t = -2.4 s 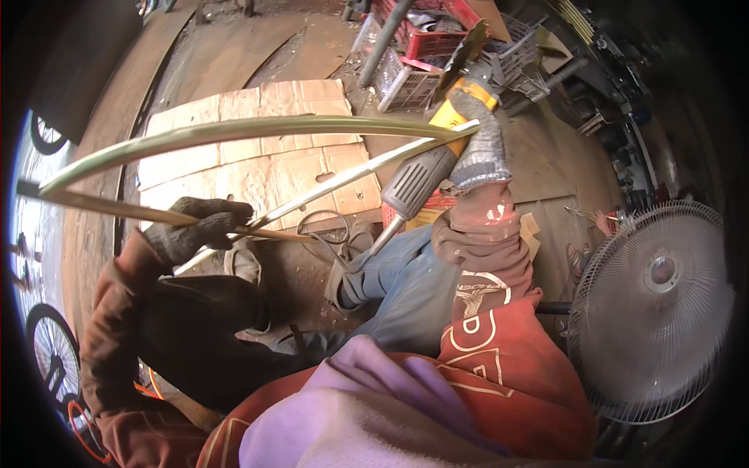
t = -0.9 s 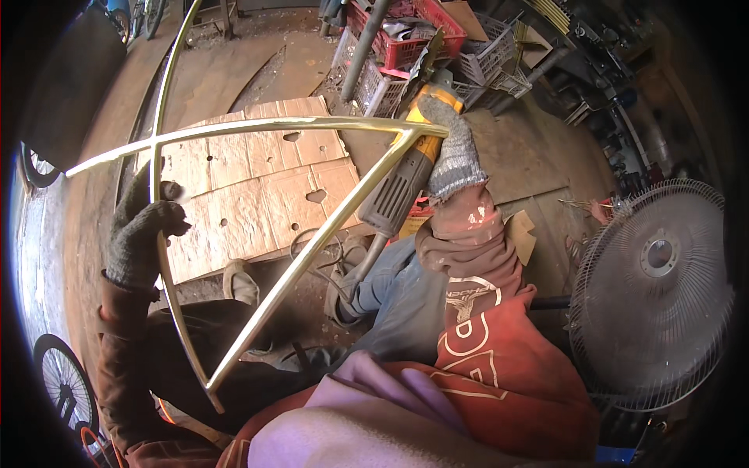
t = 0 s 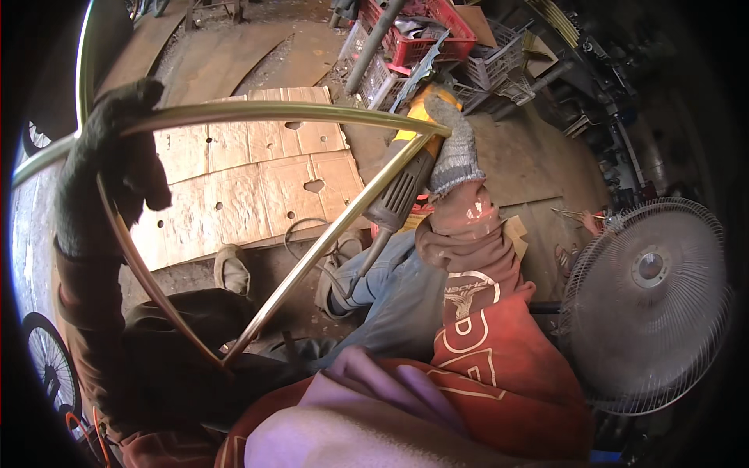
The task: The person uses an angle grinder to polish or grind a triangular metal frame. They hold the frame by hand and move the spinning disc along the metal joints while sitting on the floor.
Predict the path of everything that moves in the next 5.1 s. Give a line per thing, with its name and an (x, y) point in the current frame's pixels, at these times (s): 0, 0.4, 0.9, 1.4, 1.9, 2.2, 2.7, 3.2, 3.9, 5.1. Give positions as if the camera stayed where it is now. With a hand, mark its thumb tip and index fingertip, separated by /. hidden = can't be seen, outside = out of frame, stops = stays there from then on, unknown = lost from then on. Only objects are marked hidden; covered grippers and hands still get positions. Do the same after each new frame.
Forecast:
triangular brass-coloured metal frame: (252, 111) (255, 126) (178, 123) (176, 144) (172, 178) (170, 187) (159, 196) (172, 185) (195, 183) (185, 174)
yellow angle grinder: (418, 143) (422, 143) (475, 123) (493, 74) (421, 224) (388, 228) (320, 262) (320, 243) (318, 237) (309, 197)
left hand: (120, 110)/(165, 89) (140, 121)/(168, 126) (92, 151)/(119, 144) (113, 156)/(142, 146) (118, 179)/(140, 180) (132, 189)/(142, 189) (136, 174)/(147, 189) (140, 204)/(147, 178) (177, 181)/(183, 171) (160, 180)/(167, 177)
right hand: (442, 99)/(431, 102) (436, 95)/(426, 98) (466, 100)/(482, 85) (456, 97)/(530, 38) (426, 203)/(415, 176) (372, 225)/(375, 172) (330, 294)/(302, 239) (326, 275)/(304, 224) (326, 271)/(300, 221) (316, 226)/(296, 177)

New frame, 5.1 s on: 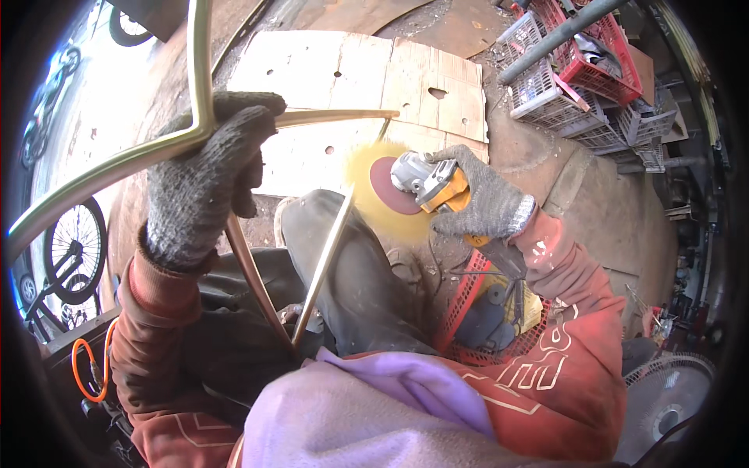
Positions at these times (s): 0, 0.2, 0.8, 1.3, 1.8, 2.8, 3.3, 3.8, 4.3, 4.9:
triangular brass-coloured metal frame: (304, 117) (307, 114) (298, 113) (294, 116) (293, 115) (307, 122) (290, 123) (291, 118) (285, 121) (294, 128)
yellow angle grinder: (442, 190) (446, 183) (446, 198) (452, 202) (442, 219) (455, 194) (441, 221) (454, 188) (455, 199) (518, 270)
left hand: (262, 116)/(274, 111) (257, 111)/(270, 110) (238, 103)/(253, 103) (222, 107)/(237, 113) (224, 111)/(239, 110) (249, 124)/(262, 119) (220, 122)/(236, 118) (219, 119)/(232, 116) (223, 116)/(236, 116) (226, 116)/(248, 123)
right hand: (437, 225)/(434, 159) (439, 219)/(437, 155) (438, 240)/(438, 170) (442, 236)/(446, 174) (440, 252)/(439, 189) (446, 231)/(446, 167) (435, 257)/(432, 192) (440, 221)/(448, 164) (441, 226)/(453, 175) (512, 266)/(519, 243)

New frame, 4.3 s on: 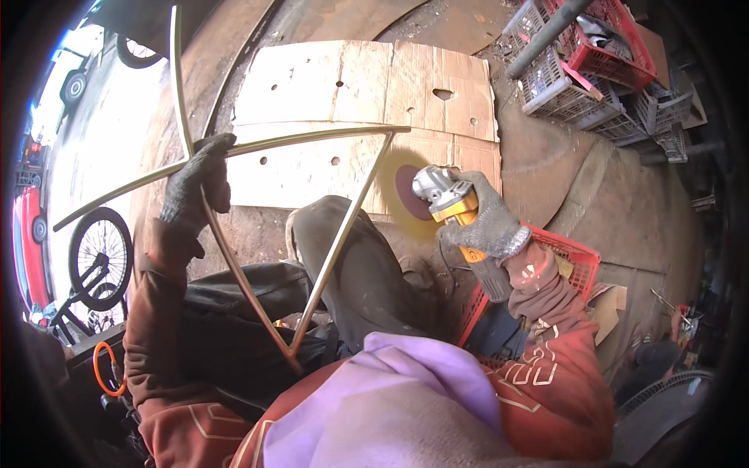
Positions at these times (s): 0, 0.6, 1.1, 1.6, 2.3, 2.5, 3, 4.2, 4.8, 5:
triangular brass-coloured metal frame: (275, 142) (287, 147) (335, 240) (321, 246) (336, 110) (281, 127) (210, 201) (263, 182) (275, 193) (272, 196)
yellow angle grinder: (456, 206) (528, 277) hidden hidden (517, 274) (510, 277) (507, 286) (482, 274) (426, 280) (433, 264)
left hand: (215, 144)/(230, 141) (221, 143)/(245, 145) (183, 134)/(193, 141) (170, 145)/(181, 146) (113, 111)/(127, 110) (135, 111)/(156, 103) (119, 199)/(140, 193) (148, 232)/(168, 240) (151, 240)/(175, 242) (153, 239)/(181, 239)
right hand: (442, 234)/(454, 180) (521, 273)/(529, 247) unknown

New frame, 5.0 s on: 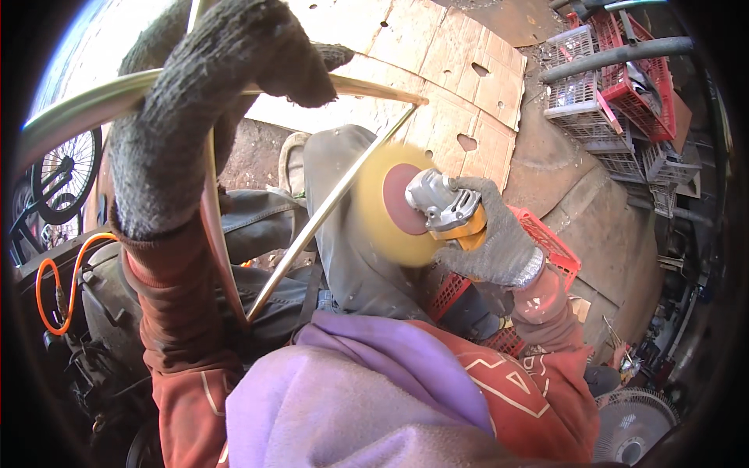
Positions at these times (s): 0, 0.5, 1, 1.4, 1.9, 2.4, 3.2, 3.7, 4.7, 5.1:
triangular brass-coloured metal frame: (351, 85) (359, 85) (389, 98) (305, 69) (308, 72) (364, 76) (409, 89) (407, 87) (294, 77) (295, 76)
yellow angle grinder: (459, 220) (460, 217) (453, 216) (437, 234) (449, 224) (469, 194) (474, 177) (470, 176) (468, 170) (473, 166)
left hand: (167, 94)/(202, 107) (220, 93)/(259, 109) (357, 50)/(362, 75) (198, 29)/(195, 50) (212, 39)/(201, 57) (250, 11)/(269, 48) (330, 69)/(332, 88) (332, 65)/(339, 85) (191, 44)/(190, 63) (191, 46)/(191, 62)
right hand: (439, 257)/(456, 187) (440, 254)/(454, 186) (439, 255)/(448, 180) (426, 274)/(433, 196) (437, 262)/(446, 188) (453, 233)/(461, 166) (456, 212)/(470, 149) (453, 214)/(467, 148) (451, 202)/(467, 145) (454, 197)/(472, 142)

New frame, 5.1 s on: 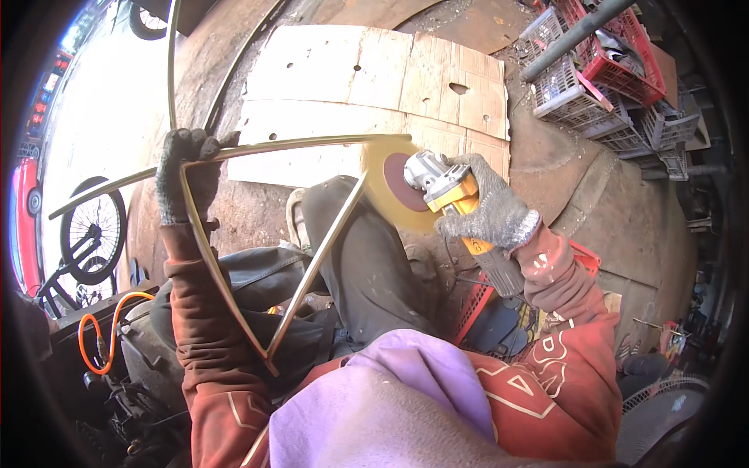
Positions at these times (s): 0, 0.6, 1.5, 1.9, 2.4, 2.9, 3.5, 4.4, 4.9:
triangular brass-coloured metal frame: (275, 145) (275, 143) (304, 149) (303, 151) (297, 148) (295, 128) (308, 251) (304, 237) (304, 229)
yellow angle grinder: (453, 192) (449, 200) (506, 296) (503, 296) (500, 300) (500, 287) (514, 295) (504, 306) (496, 313)
left hand: (180, 137)/(184, 150) (186, 135)/(190, 147) (214, 155)/(234, 162) (217, 152)/(234, 158) (220, 148)/(241, 153) (183, 137)/(212, 155) (154, 150)/(193, 130) (151, 171)/(181, 151) (153, 173)/(181, 153)
right hand: (440, 227)/(449, 168) (437, 238)/(445, 177) (500, 297)/(498, 266) (496, 297)/(498, 264) (494, 298)/(496, 268) (493, 292)/(498, 259) (509, 294)/(512, 255) (499, 311)/(506, 256) (491, 319)/(501, 257)

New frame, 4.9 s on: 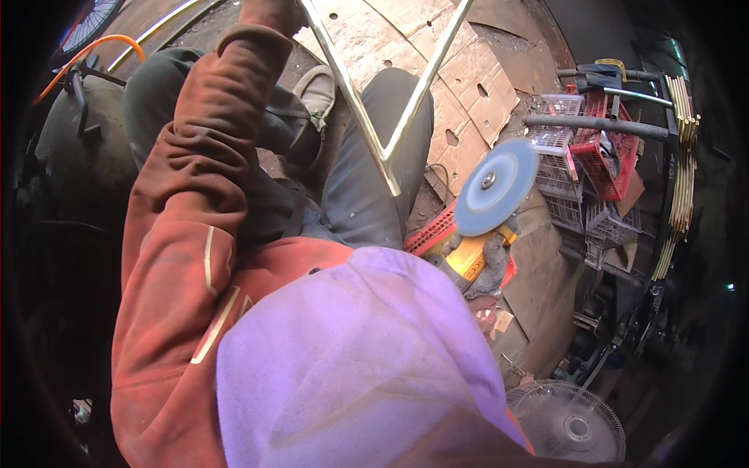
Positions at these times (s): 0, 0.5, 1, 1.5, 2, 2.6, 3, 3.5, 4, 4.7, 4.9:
triangular brass-coloured metal frame: (349, 91) (351, 89) (347, 85) (343, 80) (335, 68) (325, 70) (324, 62) (323, 59) (328, 55) outside outside
yellow angle grinder: (474, 246) (470, 227) (461, 219) (457, 219) (458, 211) (475, 183) (459, 205) (484, 168) (495, 169) (511, 153) (487, 177)
right hand: (477, 244)/(489, 207) (455, 260)/(478, 194) (444, 259)/(465, 190) (438, 259)/(459, 188) (440, 250)/(462, 180) (451, 222)/(480, 155) (441, 238)/(465, 175) (463, 206)/(495, 145) (469, 202)/(501, 147) (485, 183)/(519, 133) (467, 208)/(500, 150)

